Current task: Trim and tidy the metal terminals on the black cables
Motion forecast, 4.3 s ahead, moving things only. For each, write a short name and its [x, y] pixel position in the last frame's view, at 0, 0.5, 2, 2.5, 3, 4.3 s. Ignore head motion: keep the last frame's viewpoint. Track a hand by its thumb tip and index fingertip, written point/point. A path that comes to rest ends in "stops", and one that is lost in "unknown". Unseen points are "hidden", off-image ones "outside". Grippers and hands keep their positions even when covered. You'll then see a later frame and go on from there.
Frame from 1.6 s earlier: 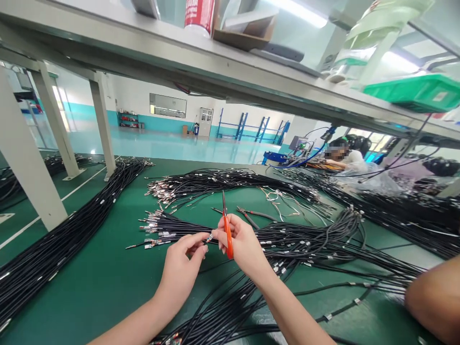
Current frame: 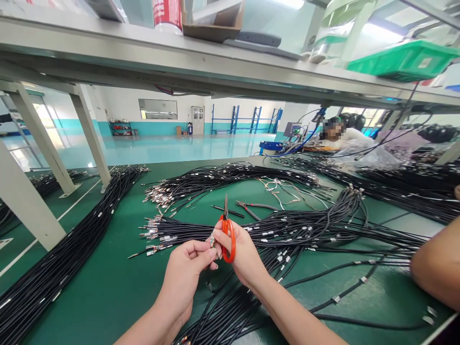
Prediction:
orange-handled scissors: [227, 234] [228, 234] [232, 238] [232, 238] [220, 249] [207, 237]
black cable with metal terminal: [210, 257] [211, 259] [209, 265] [210, 265] [187, 298] hidden
left hand: [218, 248]/[216, 249] [219, 250]/[215, 251] [220, 254]/[220, 258] [219, 253]/[219, 258] [179, 278]/[189, 271] [187, 220]/[188, 222]
right hand: [213, 229]/[217, 229] [213, 231]/[217, 230] [219, 239]/[225, 239] [217, 240]/[224, 239] [213, 250]/[215, 249] [198, 236]/[202, 235]

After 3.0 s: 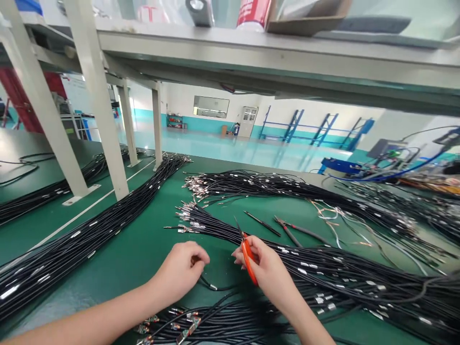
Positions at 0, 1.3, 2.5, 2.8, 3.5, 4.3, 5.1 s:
orange-handled scissors: [247, 254] [238, 237] [263, 230] [262, 230] [261, 230] [263, 239] [267, 243]
black cable with metal terminal: hidden [222, 227] [234, 252] [234, 253] [231, 251] [235, 245] [237, 246]
left hand: [203, 261]/[213, 260] [224, 213]/[223, 216] [248, 241]/[246, 250] [248, 241]/[245, 245] [243, 242]/[242, 239] [246, 246]/[248, 242] [247, 249]/[251, 246]
right hand: [240, 252]/[242, 252] [229, 232]/[233, 233] [247, 229]/[256, 227] [246, 230]/[255, 227] [247, 228]/[255, 229] [253, 244]/[257, 238] [251, 242]/[257, 240]

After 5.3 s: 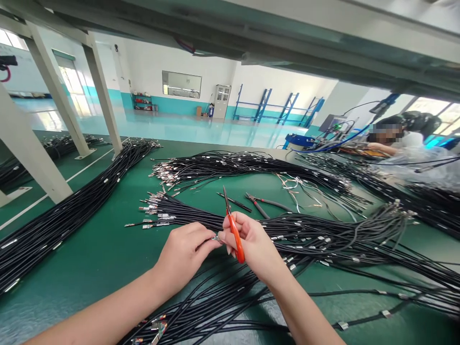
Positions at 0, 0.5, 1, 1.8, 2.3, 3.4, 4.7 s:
orange-handled scissors: [234, 232] [238, 229] [212, 247] [223, 242] [209, 252] [205, 245] [243, 232]
black cable with metal terminal: [208, 241] [211, 239] [176, 270] [199, 259] [182, 258] hidden hidden
left hand: [218, 240]/[222, 243] [211, 237]/[223, 239] [175, 250]/[175, 236] [208, 250]/[208, 269] [191, 238]/[193, 241] outside/[172, 326] [222, 234]/[218, 235]
right hand: [217, 233]/[226, 229] [223, 229]/[231, 225] [210, 248]/[212, 249] [204, 239]/[212, 238] [190, 250]/[198, 245] [205, 249]/[202, 249] [227, 222]/[234, 224]

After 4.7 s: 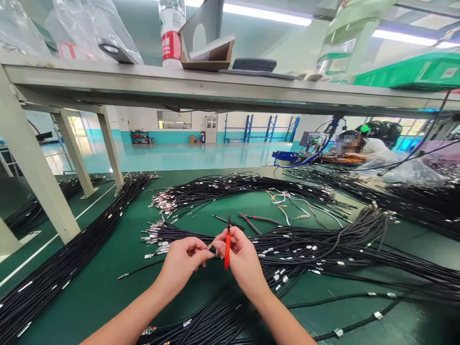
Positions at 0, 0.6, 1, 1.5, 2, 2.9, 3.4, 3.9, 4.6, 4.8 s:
orange-handled scissors: [228, 246] [223, 246] [224, 246] [224, 246] [226, 245] [225, 245] [221, 249] [196, 270] [209, 259] [228, 241]
black cable with metal terminal: [147, 265] [147, 265] [147, 265] [147, 265] [147, 265] [147, 265] [147, 265] [147, 265] [181, 240] [184, 266]
left hand: [213, 251]/[209, 253] [208, 256]/[210, 259] [208, 254]/[209, 256] [206, 253]/[211, 247] [207, 255]/[210, 256] [204, 252]/[208, 255] [178, 298]/[183, 311] outside [175, 216]/[181, 219] [195, 238]/[197, 251]
right hand: [214, 239]/[221, 241] [209, 243]/[218, 243] [210, 244]/[218, 241] [210, 245]/[218, 243] [211, 244]/[220, 241] [212, 240]/[220, 240] [211, 248]/[214, 247] [198, 270]/[193, 270] [200, 252]/[208, 255] [211, 237]/[217, 237]

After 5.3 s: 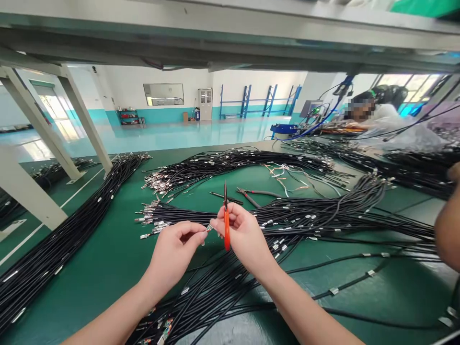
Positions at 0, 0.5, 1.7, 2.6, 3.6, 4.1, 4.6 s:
orange-handled scissors: [226, 223] [225, 226] [227, 223] [232, 244] [232, 246] [230, 245] [220, 233]
black cable with metal terminal: [195, 235] [193, 235] [194, 231] [185, 258] [186, 257] [186, 258] [186, 248]
left hand: [207, 233]/[211, 235] [206, 232]/[209, 232] [201, 228]/[207, 233] [192, 237]/[195, 240] [193, 237]/[195, 240] [191, 236]/[194, 238] [196, 231]/[197, 237]
right hand: [210, 219]/[220, 219] [209, 223]/[218, 223] [213, 222]/[220, 222] [222, 251]/[232, 251] [222, 252]/[230, 254] [215, 251]/[236, 248] [201, 227]/[211, 235]

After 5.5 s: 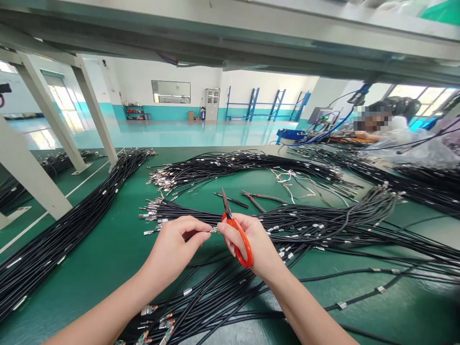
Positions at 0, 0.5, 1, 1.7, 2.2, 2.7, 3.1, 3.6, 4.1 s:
orange-handled scissors: [235, 233] [233, 228] [224, 242] [214, 252] [213, 246] [210, 244] [210, 245] [212, 242] [214, 242]
black cable with metal terminal: [198, 236] [202, 253] [187, 252] [199, 243] [192, 247] [195, 250] [196, 253] [196, 252] [187, 248]
left hand: [208, 233]/[215, 232] [216, 239]/[216, 236] [199, 214]/[197, 211] [200, 211]/[198, 224] [198, 212]/[197, 220] [198, 214]/[199, 219] [200, 216]/[201, 224] [197, 213]/[199, 223] [190, 207]/[191, 216]
right hand: [216, 225]/[225, 235] [216, 218]/[224, 229] [200, 234]/[208, 234] [200, 252]/[202, 244] [203, 243]/[209, 241] [212, 240]/[208, 234] [213, 242]/[210, 234] [213, 234]/[214, 236] [209, 235]/[216, 238]

